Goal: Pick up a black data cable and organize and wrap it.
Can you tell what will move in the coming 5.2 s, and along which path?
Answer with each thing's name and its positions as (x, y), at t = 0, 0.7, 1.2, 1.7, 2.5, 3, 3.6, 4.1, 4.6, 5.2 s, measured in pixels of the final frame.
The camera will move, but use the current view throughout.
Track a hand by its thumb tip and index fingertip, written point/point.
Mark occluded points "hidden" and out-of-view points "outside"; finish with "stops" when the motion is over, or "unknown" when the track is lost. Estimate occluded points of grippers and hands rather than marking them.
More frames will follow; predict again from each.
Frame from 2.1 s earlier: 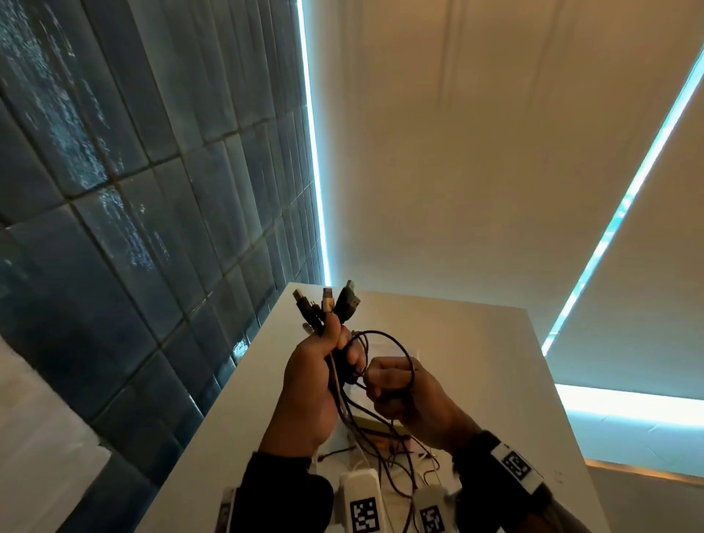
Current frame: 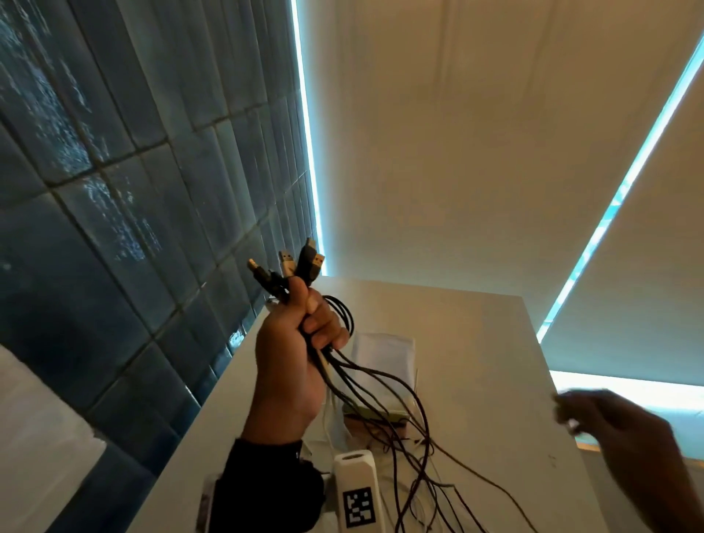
bundle of data cables: hidden (340, 362) hidden hidden (317, 353) (293, 352) (411, 336) (327, 339) (322, 349) (314, 358)
thin black data cable: hidden hidden hidden hidden hidden hidden hidden (430, 473) (430, 473) (423, 430)

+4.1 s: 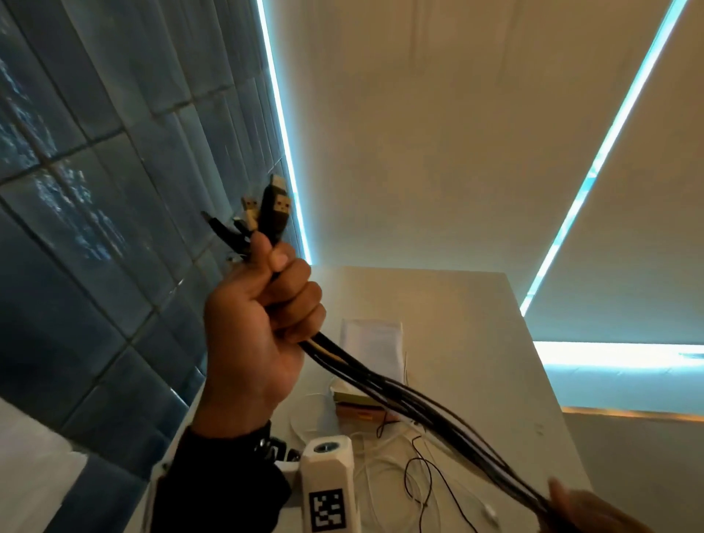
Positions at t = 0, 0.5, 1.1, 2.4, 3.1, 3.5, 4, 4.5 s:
bundle of data cables: (308, 335) (304, 346) (297, 355) (321, 354) (277, 350) (284, 351) (271, 351) (272, 358)
thin black data cable: (424, 475) (424, 475) (415, 415) (338, 379) (341, 389) (345, 377) (336, 397) (347, 376)
left hand: (262, 237)/(274, 270) (274, 257)/(285, 287) (269, 272)/(283, 301) (304, 278)/(319, 306) (258, 273)/(284, 271) (276, 281)/(292, 263) (261, 283)/(271, 278) (270, 290)/(290, 277)

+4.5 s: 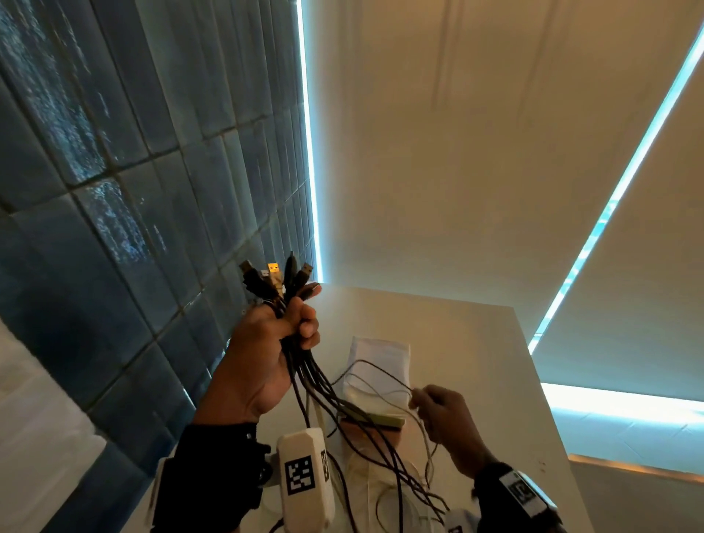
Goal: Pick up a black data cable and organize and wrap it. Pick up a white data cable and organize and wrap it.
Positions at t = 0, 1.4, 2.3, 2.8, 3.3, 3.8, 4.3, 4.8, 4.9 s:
bundle of data cables: (297, 357) (277, 340) (315, 367) (270, 344) (359, 337) (288, 345) (259, 374) (223, 399) (226, 398)
thin black data cable: (374, 366) (336, 318) (390, 358) (422, 381) hidden hidden hidden hidden hidden
white data cable: (401, 462) (401, 462) (401, 462) (401, 462) (401, 462) (401, 462) (401, 462) (401, 462) (378, 458)
left hand: (301, 296)/(319, 287) (253, 255)/(271, 279) (316, 292)/(326, 315) (260, 272)/(279, 288) (351, 261)/(364, 280) (264, 255)/(268, 274) (253, 282)/(270, 293) (221, 312)/(223, 328) (225, 313)/(227, 330)
right hand: (414, 391)/(410, 411) (407, 415)/(408, 439) (444, 382)/(441, 402) unknown

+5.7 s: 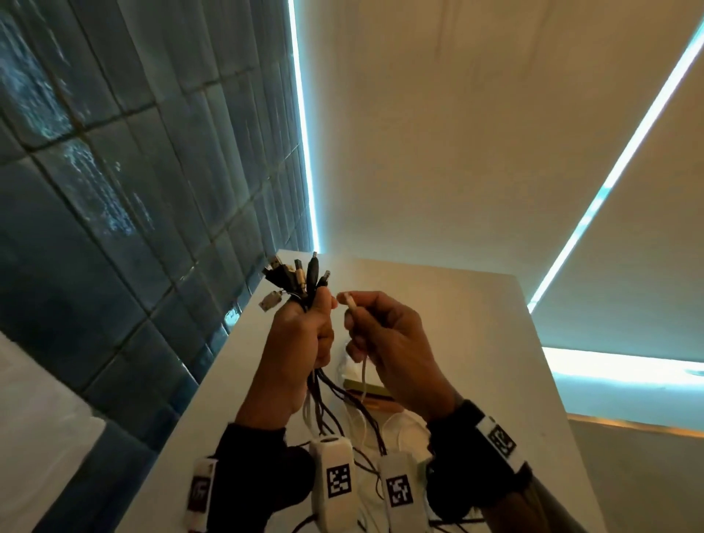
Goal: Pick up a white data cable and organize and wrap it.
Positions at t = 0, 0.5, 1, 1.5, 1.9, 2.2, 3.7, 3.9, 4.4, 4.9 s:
bundle of data cables: (316, 368) (328, 370) (318, 350) (274, 339) (296, 352) (307, 338) (300, 334) (306, 351) (292, 356) (315, 352)
white data cable: (364, 374) (371, 419) (359, 359) (365, 374) (372, 306) (352, 328) (356, 355) (356, 378) (372, 381) (341, 328)
left hand: (326, 289)/(334, 312) (337, 294)/(351, 308) (306, 251)/(318, 289) (261, 232)/(273, 266) (286, 266)/(303, 288) (285, 254)/(306, 276) (279, 259)/(294, 282) (281, 262)/(302, 291) (273, 261)/(292, 288) (294, 274)/(320, 288)
right hand: (359, 307)/(343, 301) (346, 336)/(346, 349) (356, 335)/(353, 355) (382, 366)/(377, 383) (383, 309)/(378, 322) (369, 339)/(366, 357) (366, 365)/(368, 378) (366, 373)/(371, 393) (393, 380)/(390, 397) (359, 334)/(360, 356)

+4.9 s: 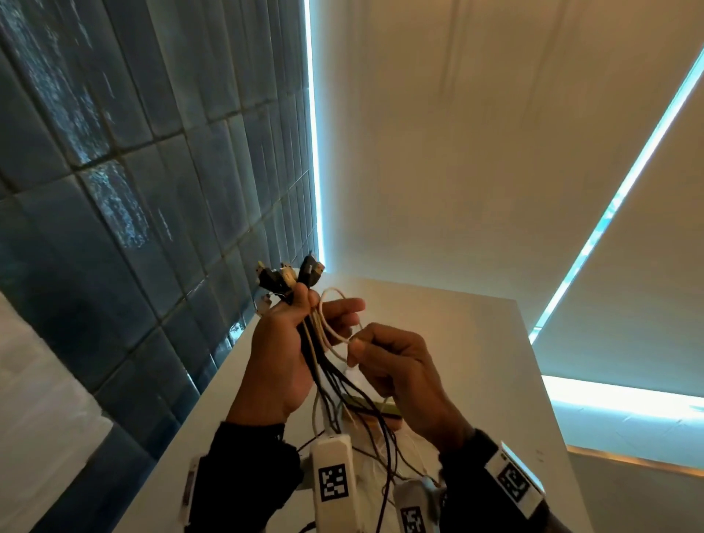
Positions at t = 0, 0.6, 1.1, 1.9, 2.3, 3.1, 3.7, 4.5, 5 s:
bundle of data cables: (316, 357) (305, 352) (320, 360) (328, 361) (308, 357) (318, 362) (294, 357) (318, 358) (302, 362)
white data cable: (339, 330) (345, 362) (365, 317) (341, 347) (324, 336) (336, 340) (315, 335) (329, 333) (319, 339)
left hand: (300, 285)/(323, 298) (286, 266)/(301, 293) (310, 281)/(322, 302) (316, 275)/(324, 303) (284, 270)/(301, 295) (301, 283)/(318, 304) (276, 271)/(288, 295) (303, 285)/(320, 306) (285, 280)/(298, 305)
right hand: (356, 342)/(357, 362) (378, 390)/(380, 411) (409, 328)/(395, 336) (361, 356)/(369, 380) (378, 391)/(385, 414) (344, 352)/(338, 364) (386, 365)/(382, 387) (344, 352)/(336, 360) (368, 362)/(367, 381)

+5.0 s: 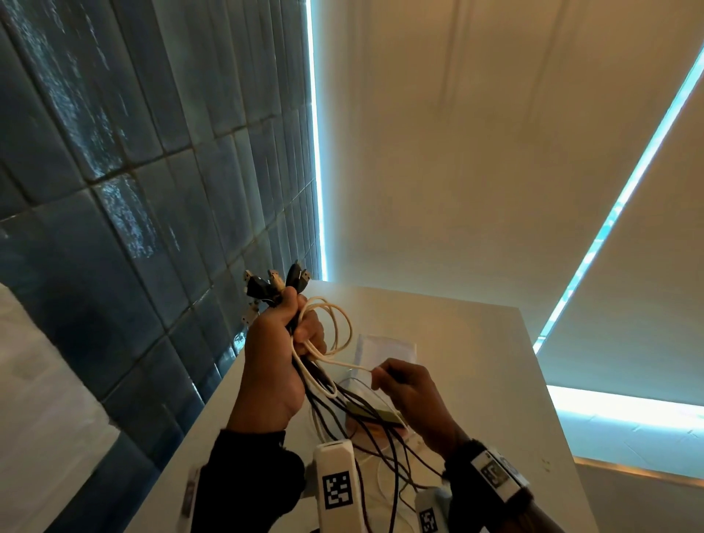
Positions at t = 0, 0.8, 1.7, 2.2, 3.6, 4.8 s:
bundle of data cables: (308, 368) (328, 382) (311, 385) (309, 387) hidden (315, 374)
white data cable: (324, 346) (340, 355) (327, 358) (330, 356) hidden (360, 333)
left hand: (291, 288)/(305, 312) (316, 302)/(334, 322) (295, 298)/(311, 322) (298, 302)/(309, 326) unknown
right hand: (372, 369)/(371, 387) (356, 340)/(352, 347) (385, 397)/(377, 411) (396, 342)/(389, 348) unknown

